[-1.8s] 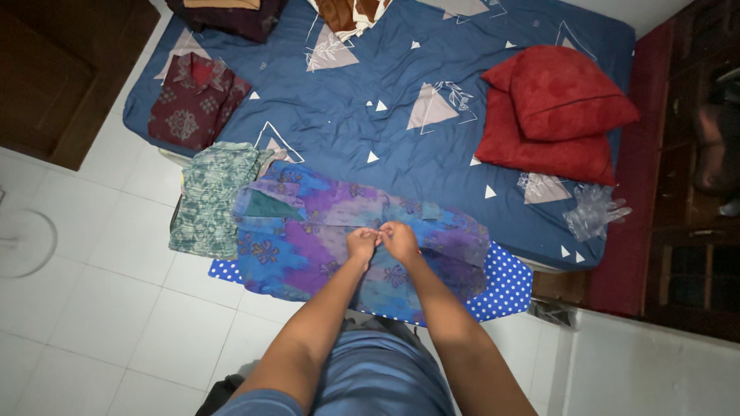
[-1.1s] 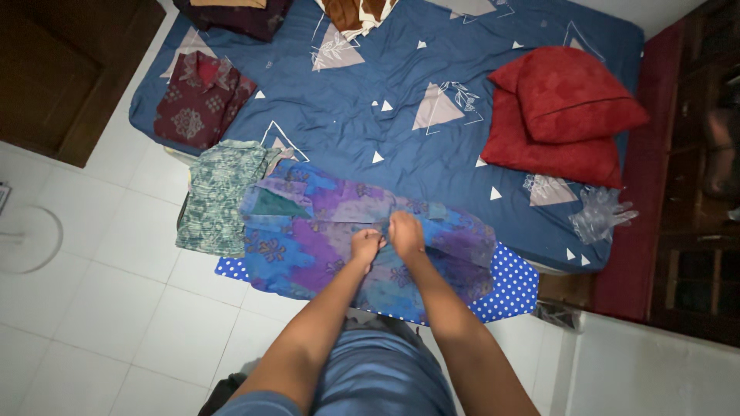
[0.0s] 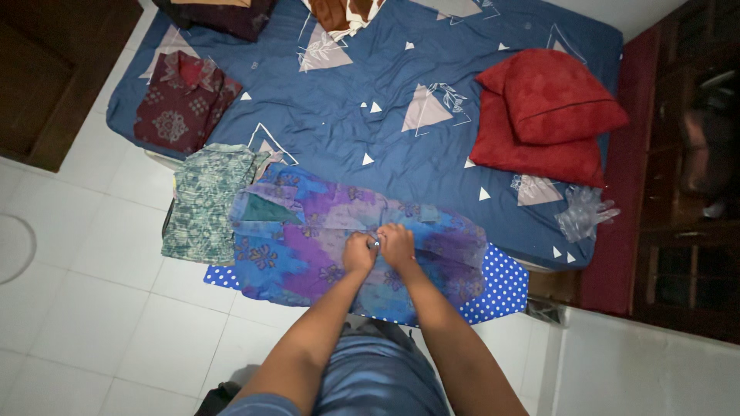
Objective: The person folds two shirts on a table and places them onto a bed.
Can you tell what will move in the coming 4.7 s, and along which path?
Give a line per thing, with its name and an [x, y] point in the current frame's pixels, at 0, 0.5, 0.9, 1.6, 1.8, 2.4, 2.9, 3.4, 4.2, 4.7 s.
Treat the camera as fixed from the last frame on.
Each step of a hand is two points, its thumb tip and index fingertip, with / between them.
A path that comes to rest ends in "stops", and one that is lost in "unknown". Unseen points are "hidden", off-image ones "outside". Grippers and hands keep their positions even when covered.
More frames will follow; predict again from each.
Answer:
left hand: [375, 244]/[372, 243] [371, 236]/[374, 236] [371, 236]/[375, 237] [373, 238]/[377, 236] [374, 235]/[377, 236] [376, 234]/[373, 237] [368, 242]/[364, 237] [366, 241]/[359, 240] [359, 243]/[362, 234] [319, 236]/[322, 226]
right hand: [381, 236]/[380, 233] [380, 238]/[378, 236] [379, 237]/[377, 234] [378, 239]/[377, 238] [376, 242]/[376, 240] [378, 234]/[378, 234] [381, 229]/[381, 230] [379, 250]/[379, 242] [439, 250]/[437, 246] [416, 259]/[417, 246]

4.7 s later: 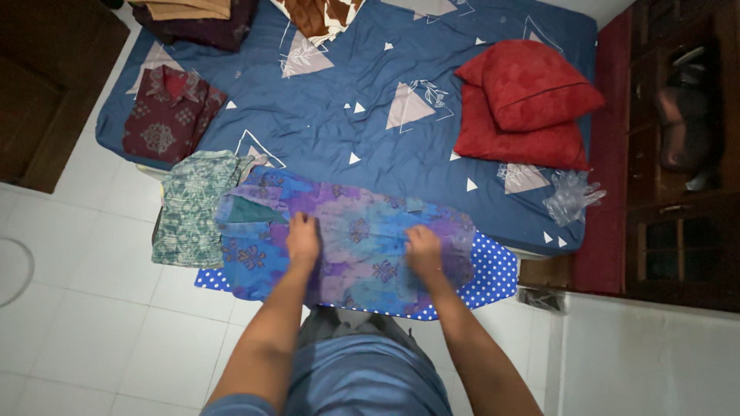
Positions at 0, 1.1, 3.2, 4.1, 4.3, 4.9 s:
blue and purple patterned shirt: [346, 243] [349, 237] [207, 80] [359, 214] stops
left hand: [311, 230]/[313, 220] [245, 232]/[229, 229] outside [287, 249]/[276, 213] [273, 234]/[263, 208] [258, 187]/[261, 182]
right hand: [407, 246]/[407, 233] [278, 256]/[281, 233] [303, 200]/[291, 184] [400, 274]/[424, 258] [372, 302]/[386, 268] [394, 284]/[392, 280]

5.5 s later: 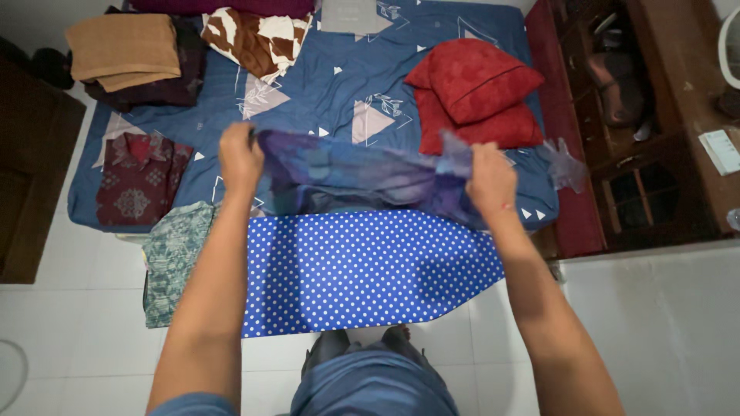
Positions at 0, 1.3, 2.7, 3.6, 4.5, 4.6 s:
blue and purple patterned shirt: [364, 179] [361, 239] [379, 240] [370, 232] stops
left hand: [252, 138]/[252, 129] [246, 256]/[242, 256] [287, 277]/[287, 268] [266, 217]/[258, 212] [270, 229]/[253, 225] [284, 230]/[279, 245]
right hand: [472, 168]/[472, 143] [454, 231]/[448, 223] [433, 258]/[445, 246] [341, 248]/[342, 240] [324, 257]/[325, 243] [312, 260]/[313, 245]

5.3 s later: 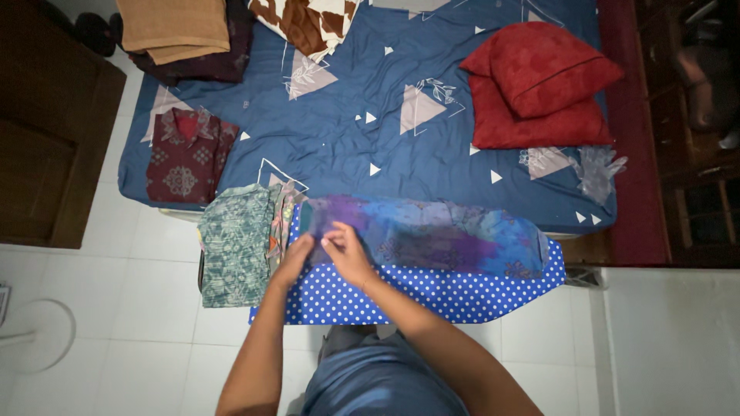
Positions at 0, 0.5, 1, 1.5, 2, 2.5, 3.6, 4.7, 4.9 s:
blue and purple patterned shirt: [421, 237] [421, 239] [417, 243] [423, 240] [419, 246] [449, 197] [420, 260] [427, 255] [427, 254]
left hand: [315, 242]/[317, 233] [316, 263]/[311, 253] [313, 245]/[312, 243] [307, 241]/[295, 221] [311, 277]/[308, 256] [290, 198]/[293, 186] [365, 279]/[355, 256] [321, 260]/[309, 259] [321, 266]/[309, 258]
right hand: [328, 242]/[338, 226] [476, 254]/[494, 247] [517, 264]/[533, 262] [554, 245]/[561, 240] [526, 284]/[520, 268] [597, 216]/[593, 198] [516, 293]/[530, 285] [449, 301]/[453, 277] [439, 299]/[442, 274]

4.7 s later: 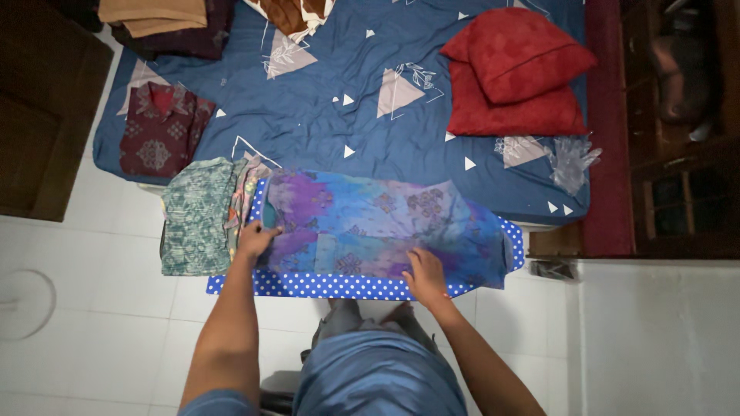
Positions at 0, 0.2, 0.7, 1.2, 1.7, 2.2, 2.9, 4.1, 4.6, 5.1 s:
left hand: [282, 230]/[272, 229] [282, 236]/[272, 229] [275, 226]/[256, 220] [274, 231]/[259, 228] [315, 233]/[304, 213] [329, 249]/[316, 222] [419, 215]/[402, 207] [411, 246]/[420, 237] [325, 183]/[320, 169] [311, 165]/[288, 167]
right hand: [405, 274]/[409, 251] [394, 272]/[398, 247] [391, 275]/[396, 248] [389, 275]/[393, 248] [388, 276]/[393, 248] [406, 275]/[421, 245] [448, 203]/[464, 184] [462, 257]/[462, 248] [473, 191]/[489, 187] [462, 187]/[478, 193]

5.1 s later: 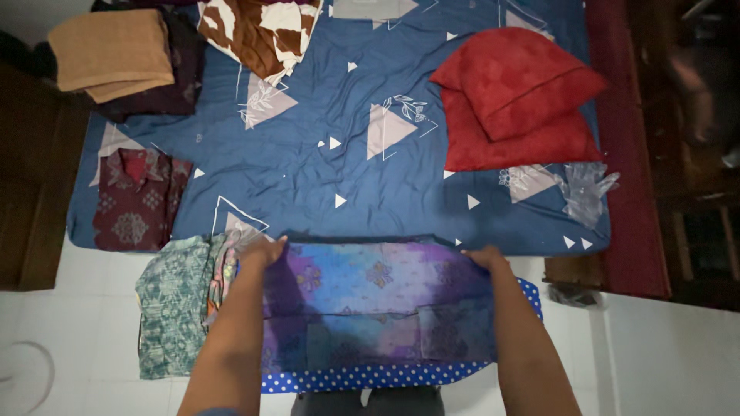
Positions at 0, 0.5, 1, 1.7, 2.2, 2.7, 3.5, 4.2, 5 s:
blue and purple patterned shirt: [376, 303] [367, 297] [368, 305] [369, 333] [373, 330] [371, 336] [371, 336] [369, 331] [368, 328]
left hand: [288, 237]/[264, 238] [278, 242]/[272, 231] [249, 263]/[250, 254] [248, 321]/[251, 313] [248, 314]/[248, 306] [258, 328]/[257, 320] [292, 304]/[275, 283] [420, 348]/[414, 327] [417, 307]/[405, 287]
right hand: [457, 247]/[476, 248] [467, 228]/[469, 219] [483, 255]/[467, 233] [484, 342]/[480, 337] [457, 330]/[449, 319] [466, 359]/[465, 350] [494, 289]/[510, 272] [463, 316]/[464, 311] [459, 295]/[464, 278]

